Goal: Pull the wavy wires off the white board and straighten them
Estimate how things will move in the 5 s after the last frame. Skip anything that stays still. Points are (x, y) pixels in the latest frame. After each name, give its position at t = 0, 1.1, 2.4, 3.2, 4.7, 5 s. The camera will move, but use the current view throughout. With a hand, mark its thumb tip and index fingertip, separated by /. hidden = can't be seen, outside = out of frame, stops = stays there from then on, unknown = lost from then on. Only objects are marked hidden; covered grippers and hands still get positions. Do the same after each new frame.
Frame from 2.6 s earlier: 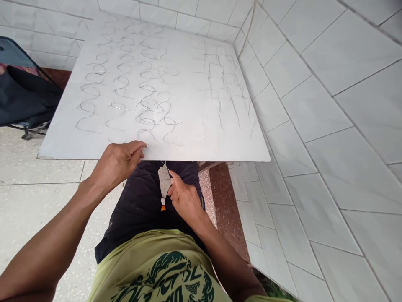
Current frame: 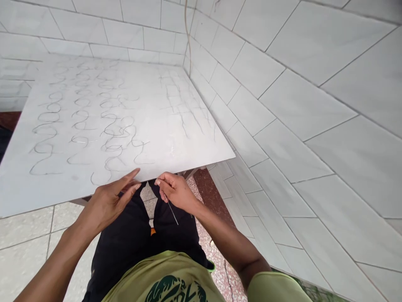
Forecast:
thin metal wire: (168, 202) (187, 132) (172, 128) stops
thin wavy metal wire: (141, 152) (141, 152) (141, 152) (147, 146) (143, 156) (150, 157)
S-shaped metal wire: hidden hidden (145, 147) (142, 138) (144, 141) (144, 141)
left hand: (136, 190)/(138, 171) (123, 206)/(121, 185) (128, 213)/(128, 197) (145, 150)/(149, 150) (141, 145)/(143, 146) (146, 159)/(145, 152)
right hand: (157, 181)/(159, 187) (188, 125)/(188, 130) (159, 136)/(157, 137) (153, 144)/(152, 145) (148, 162)/(146, 159) (154, 149)/(154, 155)

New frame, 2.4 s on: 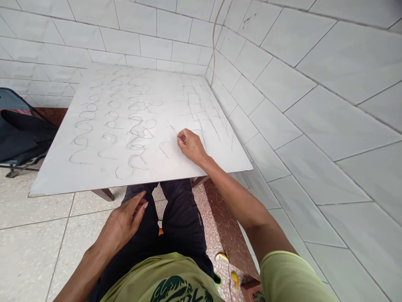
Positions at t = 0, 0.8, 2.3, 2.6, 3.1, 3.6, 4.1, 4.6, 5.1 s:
thin wavy metal wire: (165, 148) (167, 147) (167, 156) (175, 157) (166, 177) (153, 194) (153, 199) (155, 197) (155, 187)
S-shaped metal wire: (165, 148) (164, 139) (167, 143) stops
left hand: (145, 207)/(147, 193) (165, 151)/(169, 152) (166, 146)/(167, 147) (171, 159)/(168, 153) (156, 181)/(152, 168) (150, 173)/(154, 170) (157, 185)/(157, 180) (151, 182)/(151, 181) (146, 184)/(146, 182)
right hand: (180, 139)/(178, 140) (174, 146)/(172, 147) (171, 162)/(167, 159) (178, 151)/(176, 157) (174, 174)/(179, 182) (163, 183)/(165, 190) (159, 187)/(162, 195) (156, 188)/(162, 187) (162, 183)/(158, 178)

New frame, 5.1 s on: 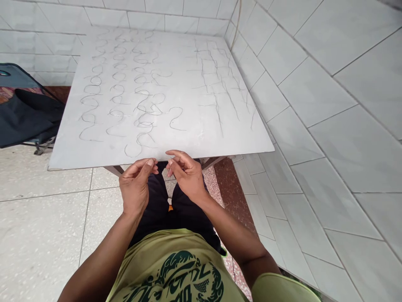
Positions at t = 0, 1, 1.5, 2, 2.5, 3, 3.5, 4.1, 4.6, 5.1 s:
thin wavy metal wire: (163, 164) (161, 163) (162, 163) (155, 168) (160, 171) (156, 175) (156, 177) (156, 174) stops
left hand: (153, 161)/(153, 160) (150, 162)/(149, 161) (149, 165)/(149, 163) (132, 160)/(140, 157) (160, 167)/(158, 174) (154, 171)/(151, 180) (146, 170)/(139, 183) (143, 166)/(140, 177) (155, 173)/(153, 181) (157, 174)/(156, 184)
right hand: (170, 161)/(165, 156) (168, 169)/(167, 162) (167, 171)/(165, 170) (169, 177)/(165, 175) (166, 184)/(165, 180) (176, 186)/(164, 180) (175, 186)/(170, 179) (180, 187)/(170, 180) (164, 184)/(165, 177) (170, 187)/(157, 171)

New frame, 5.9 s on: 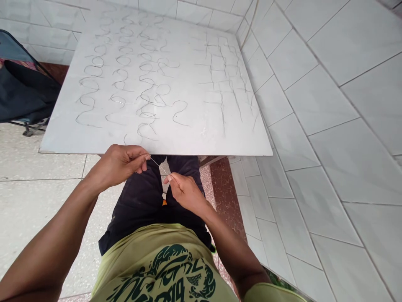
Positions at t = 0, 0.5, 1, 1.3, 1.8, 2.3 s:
thin wavy metal wire: (159, 166) (160, 170) (162, 168) (161, 168) (173, 160) (212, 160)
left hand: (151, 158)/(149, 165) (153, 160)/(148, 170) (151, 155)/(148, 161) (152, 153)/(148, 159) (163, 146)/(157, 154) (163, 132)/(161, 130)
right hand: (169, 179)/(165, 186) (164, 179)/(167, 192) (176, 184)/(168, 192) (176, 186)/(169, 184) (191, 183)/(184, 180) (217, 171)/(211, 164)

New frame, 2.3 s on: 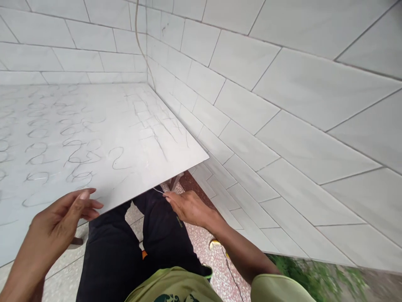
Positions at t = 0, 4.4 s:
left hand: (96, 198)/(98, 194) (114, 238)/(123, 237)
right hand: (170, 202)/(165, 197) (106, 128)/(104, 124)

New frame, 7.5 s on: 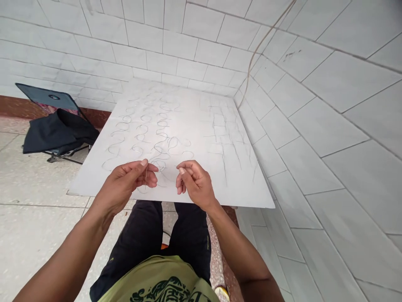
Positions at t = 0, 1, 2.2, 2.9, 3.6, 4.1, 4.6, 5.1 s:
thin wavy metal wire: (162, 166) (155, 177) (164, 181) (163, 180) (162, 183) (158, 188) stops
left hand: (149, 161)/(157, 170) (154, 178)/(157, 182) (158, 197)/(164, 184) (159, 174)/(164, 180) (161, 182)/(163, 188) (148, 183)/(149, 187) (145, 181)/(147, 186) unknown
right hand: (181, 170)/(178, 170) (165, 184)/(155, 177) (170, 179)/(165, 175) (170, 183)/(166, 180) (166, 187)/(162, 182) (175, 197)/(165, 197) (172, 196)/(169, 188) (177, 205)/(166, 194)

